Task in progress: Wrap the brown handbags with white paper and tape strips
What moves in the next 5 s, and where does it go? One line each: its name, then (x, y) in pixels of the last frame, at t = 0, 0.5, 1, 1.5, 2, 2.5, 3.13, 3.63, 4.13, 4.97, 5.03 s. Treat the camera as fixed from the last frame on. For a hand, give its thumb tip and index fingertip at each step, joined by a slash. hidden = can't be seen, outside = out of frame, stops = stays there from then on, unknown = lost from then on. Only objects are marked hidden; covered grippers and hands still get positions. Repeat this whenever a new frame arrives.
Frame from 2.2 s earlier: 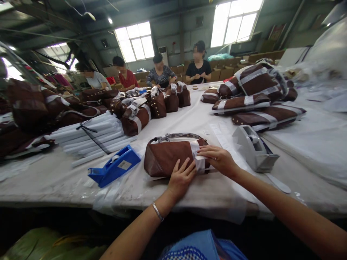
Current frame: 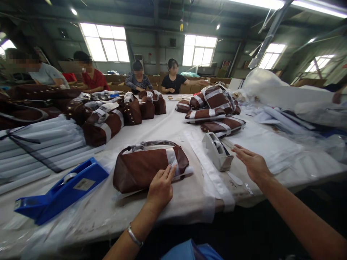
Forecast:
brown leather handbag: (149, 168) (148, 168) (148, 169) (151, 168) (153, 168) (152, 166) (156, 168) (156, 165) (153, 162) (151, 159) (151, 158)
white paper strip: (172, 162) (173, 161) (172, 160) (170, 163) (170, 161) (172, 161) (169, 163) (169, 163) (164, 154) (171, 148) (170, 147)
piece of clear tape: (229, 144) (231, 167) (216, 165) (169, 156) (170, 153) hidden hidden hidden hidden hidden hidden
left hand: (167, 185)/(175, 166) (167, 183)/(176, 165) (167, 184)/(175, 164) (169, 185)/(174, 165) (169, 186)/(174, 165) (160, 186)/(169, 172) (135, 187)/(141, 177) (135, 195)/(140, 176) (133, 198)/(134, 177) (135, 189)/(143, 173) (135, 189)/(143, 173)
right hand: (234, 149)/(232, 150) (231, 165)/(231, 171) (220, 168)/(214, 169) (170, 157)/(173, 156) (169, 144)/(171, 141) (161, 162)/(157, 152) unknown

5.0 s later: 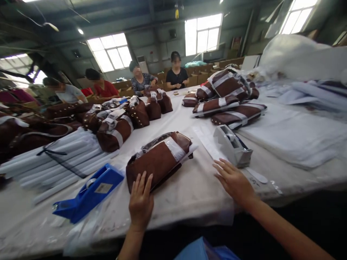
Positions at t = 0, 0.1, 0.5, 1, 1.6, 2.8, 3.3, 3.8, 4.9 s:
brown leather handbag: (158, 160) (158, 159) (155, 160) (152, 157) (158, 146) (171, 157) (166, 159) (177, 164) (173, 166)
white paper strip: (175, 149) (174, 148) (169, 148) (159, 144) (160, 131) hidden hidden (186, 164) (186, 164)
white paper strip: (213, 150) (213, 151) (211, 147) (197, 147) (161, 173) hidden hidden (178, 201) (148, 148)
left hand: (147, 191)/(151, 175) (147, 191)/(151, 175) (144, 191)/(148, 176) (142, 188)/(139, 175) (141, 178)/(143, 166) unknown
right hand: (216, 174)/(210, 165) (221, 172)/(216, 163) (217, 160)/(213, 160) (191, 165)/(195, 153) (156, 186)/(150, 177) (153, 154)/(152, 159) (155, 153)/(144, 157) (152, 149)/(148, 150) (147, 155)/(150, 153)

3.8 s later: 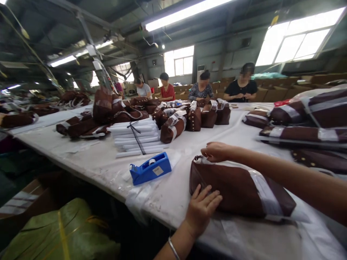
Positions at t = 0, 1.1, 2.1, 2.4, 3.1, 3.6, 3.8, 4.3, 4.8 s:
white paper strip: (230, 230) (211, 156) (212, 166) (215, 175) (215, 178) (215, 183) stops
left hand: (213, 202)/(221, 197) (212, 203)/(222, 198) (213, 203)/(222, 197) (215, 204)/(223, 198) (207, 204)/(215, 196) (211, 206)/(224, 199) (211, 206)/(224, 199) (208, 205)/(223, 198) (212, 210)/(221, 201)
right hand: (210, 158)/(205, 157) (208, 162)/(207, 161) (210, 166)/(205, 163) (223, 183)/(212, 176) (224, 206)/(212, 196) outside/(235, 238) outside/(228, 241) outside/(222, 259) (237, 223)/(223, 218)

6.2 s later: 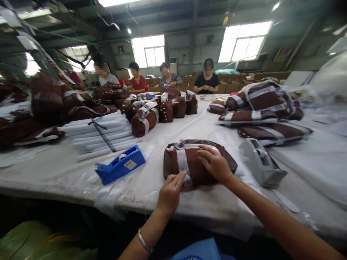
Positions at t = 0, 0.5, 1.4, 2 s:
piece of clear tape: hidden (267, 160) (289, 190) (233, 180)
right hand: (202, 157)/(199, 153) (269, 160)/(269, 163) (289, 188)/(290, 188) (237, 187)/(232, 185)

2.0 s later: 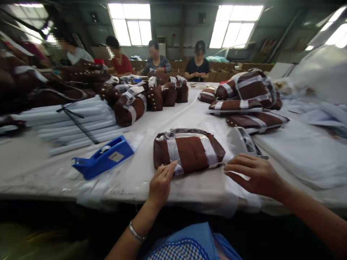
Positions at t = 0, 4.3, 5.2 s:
brown leather handbag: (188, 152) (239, 92) (239, 92)
brown leather handbag: (131, 108) (151, 93) (180, 156)
white paper strip: (174, 154) (223, 91) (223, 91)
left hand: (167, 174)/(176, 162) (128, 56)/(127, 69) (150, 135)/(146, 135)

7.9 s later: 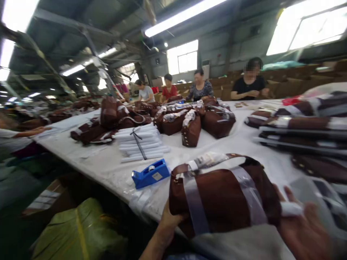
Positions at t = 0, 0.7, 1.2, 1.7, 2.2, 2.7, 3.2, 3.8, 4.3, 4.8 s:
brown leather handbag: (223, 199) (215, 196) (210, 199) (211, 197) (212, 197) (213, 195) (213, 196) (211, 193) (204, 198) (204, 198)
left hand: (190, 216)/(181, 194) (187, 203)/(180, 189) (186, 199)/(180, 188) (176, 209)/(175, 198) (187, 217)/(178, 199) (189, 208)/(176, 193) (187, 209)/(178, 195) (189, 205)/(180, 195) (180, 193)/(173, 180) (230, 195)/(225, 194)
right hand: (290, 191)/(279, 182) (285, 205)/(269, 193) (256, 211)/(254, 209) (258, 211)/(253, 208) (251, 207)/(250, 199) (248, 210)/(251, 202) (253, 215)/(254, 210) (246, 196)/(245, 186) (230, 191)/(229, 191) (233, 196)/(238, 182)

